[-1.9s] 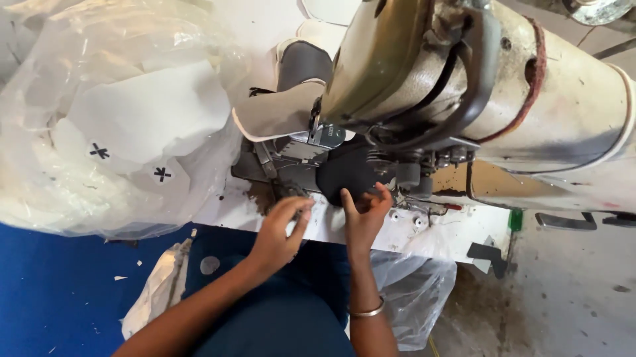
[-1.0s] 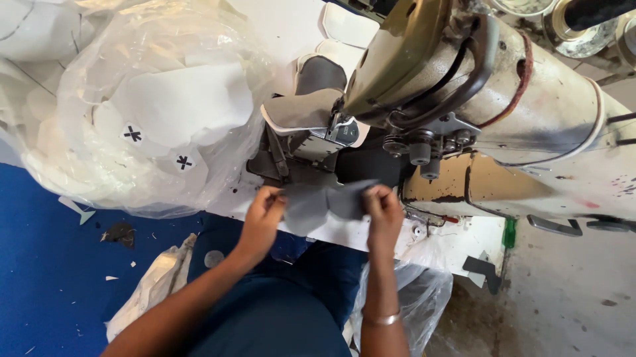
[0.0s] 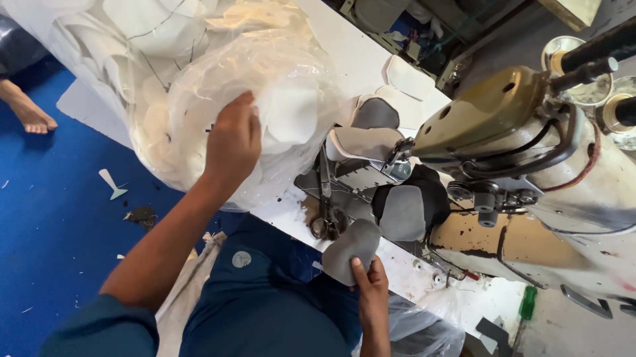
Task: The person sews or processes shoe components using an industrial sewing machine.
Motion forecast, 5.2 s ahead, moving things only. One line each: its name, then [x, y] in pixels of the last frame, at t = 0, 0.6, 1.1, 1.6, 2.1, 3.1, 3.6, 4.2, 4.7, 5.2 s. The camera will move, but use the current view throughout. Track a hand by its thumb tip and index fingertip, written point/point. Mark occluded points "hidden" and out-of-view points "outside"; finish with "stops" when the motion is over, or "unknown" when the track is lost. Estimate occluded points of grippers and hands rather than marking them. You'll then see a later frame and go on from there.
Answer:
grey fabric tongue piece: [351, 252] [331, 247] [323, 242] [318, 244] [337, 217] [365, 140] [356, 136] [345, 145] [344, 152] [347, 165]
white foam padding piece: [266, 111] [323, 240] [316, 239] [313, 241] [331, 216] [360, 143] [352, 138] [341, 146] [340, 153] [344, 166]
left hand: [259, 119]/[257, 104] [308, 229]/[325, 229] [317, 238]/[322, 227] [310, 242]/[311, 226] [344, 246]/[352, 228] [354, 170]/[375, 146] [360, 177]/[373, 140] [359, 177]/[360, 148] [360, 184]/[359, 162] [366, 201]/[361, 171]
right hand: [356, 260]/[355, 254] [339, 261]/[338, 248] [338, 272]/[340, 270] [339, 279]/[343, 264] [358, 253]/[366, 238] [523, 284]/[542, 292] [360, 241]/[364, 239] [365, 237]/[366, 239] [365, 239]/[365, 240] [526, 277]/[563, 295]

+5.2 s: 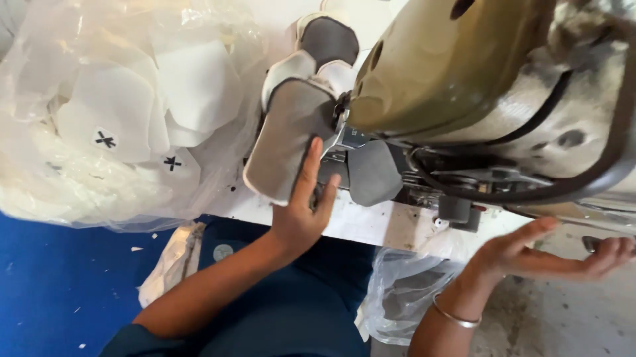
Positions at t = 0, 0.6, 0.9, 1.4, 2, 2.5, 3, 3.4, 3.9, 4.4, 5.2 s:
grey fabric tongue piece: [291, 139] [306, 111] [311, 99] stops
grey fabric tongue piece: [374, 173] [374, 173] [374, 173] [374, 173] [371, 194] [352, 235] [306, 270] [284, 254] [283, 256] [280, 258] [295, 130]
white foam padding piece: [290, 140] [306, 112] [307, 105] stops
white foam padding piece with star mark: [107, 112] [107, 112] [107, 112] [107, 112] [107, 112] [115, 122] [268, 217] [288, 227] [287, 233] [286, 234] [293, 124]
left hand: [332, 178]/[314, 141] [320, 169]/[318, 133] [307, 217]/[310, 197] outside/[346, 326] [239, 223]/[234, 173] [113, 120]/[71, 101] [245, 229]/[264, 214] [280, 244]/[287, 223] [274, 247]/[281, 222] [273, 257]/[239, 206] [317, 165]/[311, 123]
right hand: [560, 225]/[612, 243] [551, 227]/[583, 240] [359, 105]/[366, 82] [388, 129]/[412, 112] [379, 195]/[400, 183] [376, 225]/[377, 216] [346, 257]/[347, 233] [319, 251]/[320, 240] [323, 259]/[331, 257] [322, 265]/[328, 246] [341, 166]/[345, 148]

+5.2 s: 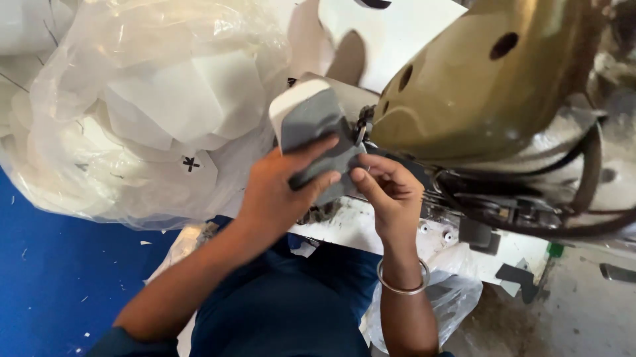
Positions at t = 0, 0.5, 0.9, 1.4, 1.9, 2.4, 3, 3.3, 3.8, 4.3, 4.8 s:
grey fabric tongue piece: [318, 144] [326, 110] [327, 111] [318, 121] [304, 135] [293, 121] [315, 134] [324, 138] [330, 106] [336, 107] [336, 107]
white foam padding piece with star mark: [312, 135] [326, 106] [328, 111] [318, 120] [303, 136] [291, 122] [316, 135] [324, 139] [329, 108] [334, 111] [334, 111]
left hand: [334, 177]/[331, 136] [325, 149]/[345, 108] [324, 151]/[347, 105] [337, 163]/[332, 106] [328, 163]/[319, 126] [333, 154]/[316, 114] [346, 170]/[333, 137] [367, 185]/[337, 138] [344, 138]/[350, 104] [330, 222]/[332, 200] [342, 232]/[346, 216]
right hand: [356, 178]/[361, 161] [595, 261]/outside [548, 234]/[605, 264] [390, 217]/[397, 215] [373, 211]/[374, 214] [362, 209]/[364, 212] [424, 221]/[450, 220] [585, 240]/outside [545, 241]/[581, 254] [411, 171]/[443, 175] [420, 183]/[455, 174]

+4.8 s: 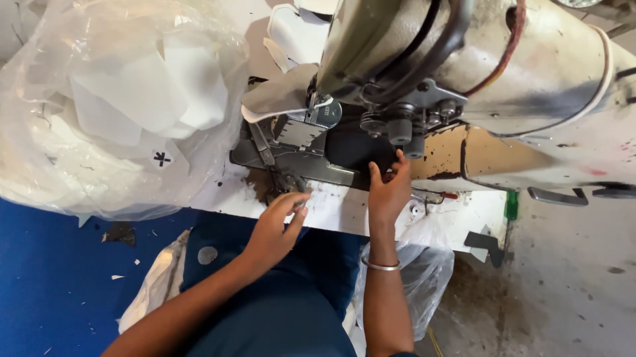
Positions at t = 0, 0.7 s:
grey fabric tongue piece: [363, 151] [303, 190]
left hand: [305, 213]/[307, 198] [299, 220]/[302, 210]
right hand: [372, 165]/[399, 153] [307, 238]/[314, 217]

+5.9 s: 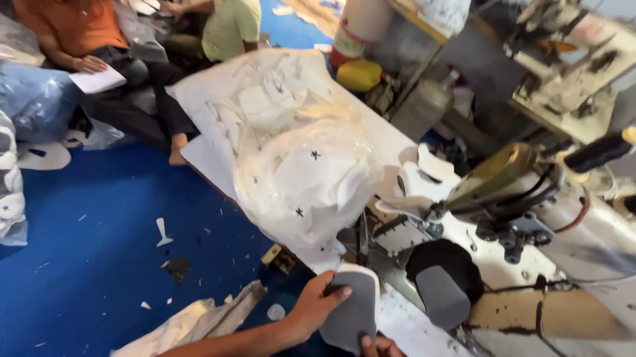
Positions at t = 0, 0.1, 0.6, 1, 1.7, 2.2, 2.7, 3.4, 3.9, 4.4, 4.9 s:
grey fabric tongue piece: [350, 310] [351, 312] [345, 308] [339, 304] [331, 303] [333, 306] [349, 288] [405, 218] [404, 207] [401, 209] [389, 215]
white foam padding piece: [354, 302] [354, 306] [349, 297] [341, 295] [331, 294] [332, 297] [346, 286] [403, 217] [403, 207] [400, 210] [389, 216]
left hand: [347, 292]/[348, 288] [350, 294]/[351, 288] [344, 287]/[345, 282] [337, 285]/[336, 279] [328, 284]/[326, 278] [331, 315]/[338, 293] [351, 307]/[359, 293] [401, 237]/[411, 217] [398, 225]/[414, 211] [398, 232]/[410, 212] [396, 243]/[401, 218]

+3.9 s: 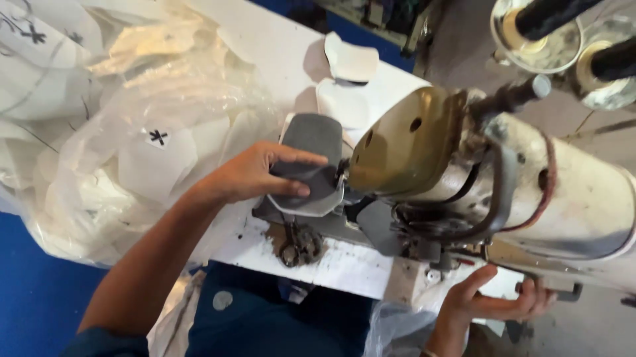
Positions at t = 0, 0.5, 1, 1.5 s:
grey fabric tongue piece: [309, 164] [308, 167] [294, 181] [297, 182]
white foam padding piece: [308, 165] [307, 168] [294, 183] [294, 184]
left hand: [307, 195]/[326, 161] [310, 201]/[322, 164] [314, 214]/[311, 180] [324, 209]/[319, 180]
right hand: [503, 268]/[537, 281] [373, 255]/[390, 245] [349, 256]/[360, 247] [346, 256]/[354, 251]

